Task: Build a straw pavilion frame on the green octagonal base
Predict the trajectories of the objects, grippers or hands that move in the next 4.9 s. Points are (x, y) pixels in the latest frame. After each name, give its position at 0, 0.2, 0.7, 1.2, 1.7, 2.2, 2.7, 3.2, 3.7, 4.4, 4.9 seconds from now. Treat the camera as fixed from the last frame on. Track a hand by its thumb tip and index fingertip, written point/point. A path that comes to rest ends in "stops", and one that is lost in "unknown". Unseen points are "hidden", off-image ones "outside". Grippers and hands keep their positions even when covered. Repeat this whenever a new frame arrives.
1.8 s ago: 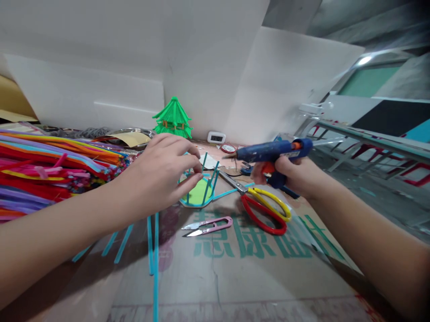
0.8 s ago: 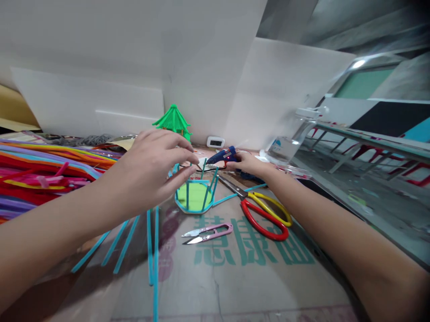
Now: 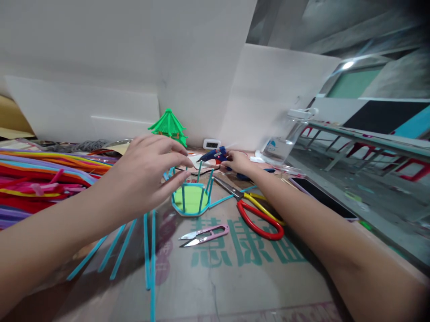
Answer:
left hand: (191, 172)/(191, 171) (191, 172)/(191, 171) (192, 175)/(192, 173) (195, 187)/(198, 180) (193, 183)/(191, 183) (192, 182)/(192, 185) (192, 183)/(193, 183) (193, 185)/(201, 186) (195, 185)/(202, 185) (168, 179)/(171, 176) (183, 205)/(172, 162)
right hand: (220, 161)/(221, 159) (221, 162)/(221, 158) (222, 161)/(224, 157) (216, 186)/(215, 189) (200, 193)/(199, 195) (198, 194)/(197, 195) (200, 194)/(197, 194) (200, 198)/(196, 197) (200, 197)/(194, 198) (216, 197)/(221, 203) (210, 198)/(214, 204)

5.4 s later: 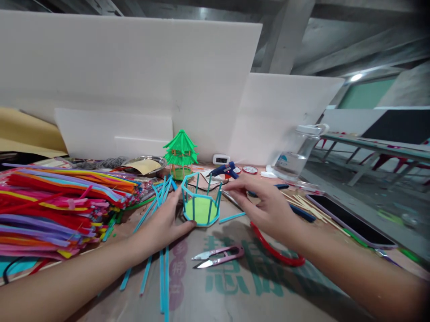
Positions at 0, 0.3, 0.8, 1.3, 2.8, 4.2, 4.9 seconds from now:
left hand: (195, 221)/(193, 186) (196, 221)/(192, 188) (195, 220)/(193, 190) (193, 221)/(185, 183) (205, 197)/(206, 193) (205, 195)/(207, 196) (205, 197)/(211, 197)
right hand: (231, 191)/(222, 190) (224, 190)/(207, 193) (224, 190)/(209, 195) (225, 217)/(237, 228) (211, 211)/(205, 214) stops

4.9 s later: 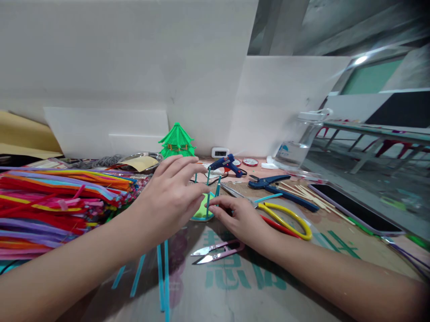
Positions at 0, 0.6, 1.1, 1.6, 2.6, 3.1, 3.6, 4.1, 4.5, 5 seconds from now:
left hand: (202, 191)/(209, 190) (202, 191)/(210, 190) (201, 189)/(206, 189) (200, 185)/(196, 186) (202, 190)/(204, 190) (201, 190)/(205, 190) (202, 193)/(205, 193) (201, 191)/(205, 192) (189, 174)/(191, 175) (186, 195)/(194, 173)

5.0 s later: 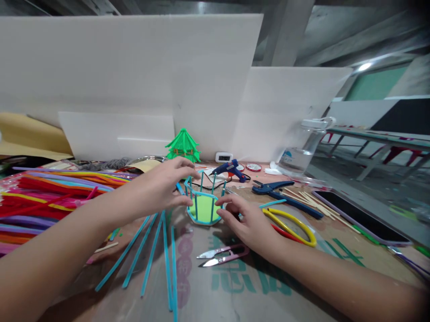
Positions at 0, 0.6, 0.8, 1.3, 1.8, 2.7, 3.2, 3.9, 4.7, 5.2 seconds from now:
long blue fuzzy straw: (173, 259) (173, 259) (173, 259) (173, 259) (173, 259) (173, 259) (173, 259) (173, 259) (173, 259) (192, 276)
blue fuzzy straw: (166, 250) (166, 250) (166, 250) (166, 250) (166, 250) (166, 250) (166, 250) (166, 250) (166, 250) (181, 241)
left hand: (193, 199)/(201, 178) (204, 203)/(207, 190) (204, 196)/(207, 190) (202, 197)/(202, 195) (206, 198)/(206, 198) (212, 200)/(222, 189) (211, 201)/(219, 196) (197, 190)/(210, 190) (197, 179)/(201, 180) (199, 181)/(201, 181)
right hand: (218, 210)/(216, 208) (211, 184)/(205, 188) (209, 191)/(205, 188) (208, 195)/(207, 195) (212, 193)/(209, 195) (225, 201)/(219, 198) (215, 210)/(214, 211) (239, 204)/(237, 208) (216, 255)/(201, 251) (202, 266)/(184, 281)

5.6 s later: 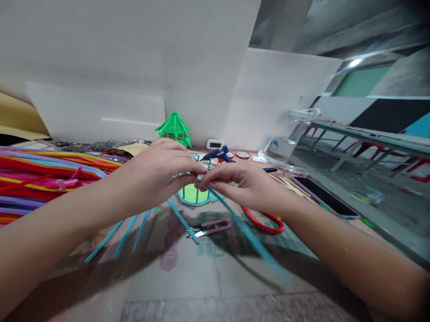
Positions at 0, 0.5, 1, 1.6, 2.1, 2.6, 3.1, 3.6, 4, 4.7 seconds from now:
blue fuzzy straw: (235, 194) (235, 194) (230, 188) (213, 167) (218, 163) (215, 167) (208, 172) (207, 175) stops
long blue fuzzy straw: (225, 206) (194, 207) stops
left hand: (200, 174)/(206, 177) (157, 169)/(157, 179) (175, 164)/(174, 166) (199, 173)/(206, 174) (198, 174)/(188, 173) (184, 171)/(191, 175) (186, 174)/(194, 173) (190, 172)/(197, 174) (191, 173)/(193, 177) (189, 172)/(191, 175)
right hand: (208, 184)/(198, 191) (236, 184)/(232, 188) (223, 187)/(226, 191) (221, 168)/(219, 172) (228, 161)/(224, 166) (224, 167)/(217, 169) (216, 172)/(207, 174) stops

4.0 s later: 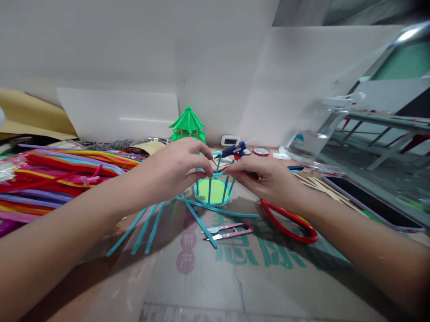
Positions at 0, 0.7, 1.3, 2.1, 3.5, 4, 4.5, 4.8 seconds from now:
blue straw pavilion frame on green base: (213, 189) (213, 188) (214, 189) (213, 190) (214, 187) (214, 188) (222, 188) (222, 189)
blue fuzzy straw: (224, 174) (225, 174) (227, 176) (229, 179) (226, 175) (234, 172) (328, 159) (344, 160)
left hand: (207, 171)/(209, 176) (205, 171)/(208, 174) (209, 175)/(210, 178) (209, 173)/(211, 177) (207, 172)/(211, 178) (218, 168)/(225, 156) (232, 176)/(249, 172) (242, 174)/(248, 171)
right hand: (233, 172)/(223, 175) (234, 172)/(224, 174) (234, 176)/(228, 176) (233, 176)/(225, 177) (233, 174)/(225, 176) (237, 174)/(233, 175) (242, 168)/(240, 173) (247, 164)/(247, 171)

